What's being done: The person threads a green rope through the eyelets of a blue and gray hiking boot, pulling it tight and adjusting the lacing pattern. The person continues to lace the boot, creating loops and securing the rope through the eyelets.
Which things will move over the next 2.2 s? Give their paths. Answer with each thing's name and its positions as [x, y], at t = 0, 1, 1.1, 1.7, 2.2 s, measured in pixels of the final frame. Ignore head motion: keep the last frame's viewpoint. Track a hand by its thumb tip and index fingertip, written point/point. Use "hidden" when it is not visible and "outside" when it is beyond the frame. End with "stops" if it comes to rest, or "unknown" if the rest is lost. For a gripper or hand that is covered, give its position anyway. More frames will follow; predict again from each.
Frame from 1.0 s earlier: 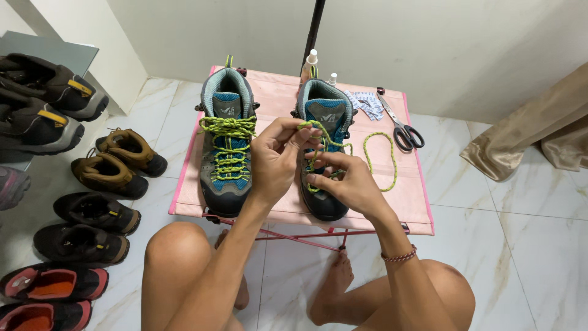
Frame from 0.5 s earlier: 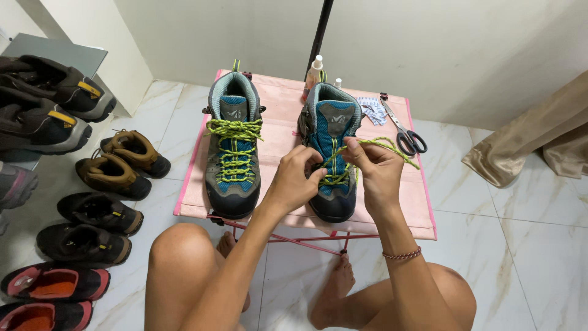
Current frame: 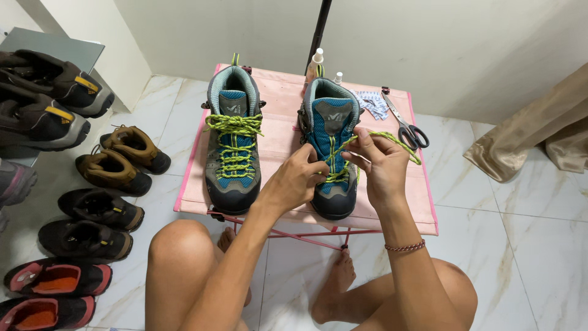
left hand: [324, 177]/[324, 176] [324, 173]/[321, 160] [332, 176]/[325, 163] [324, 177]/[315, 166] [323, 167]/[315, 161]
right hand: [361, 130]/[355, 132] [384, 127]/[376, 130] [384, 129]/[374, 129] [383, 127]/[372, 127] [336, 166]/[355, 163]

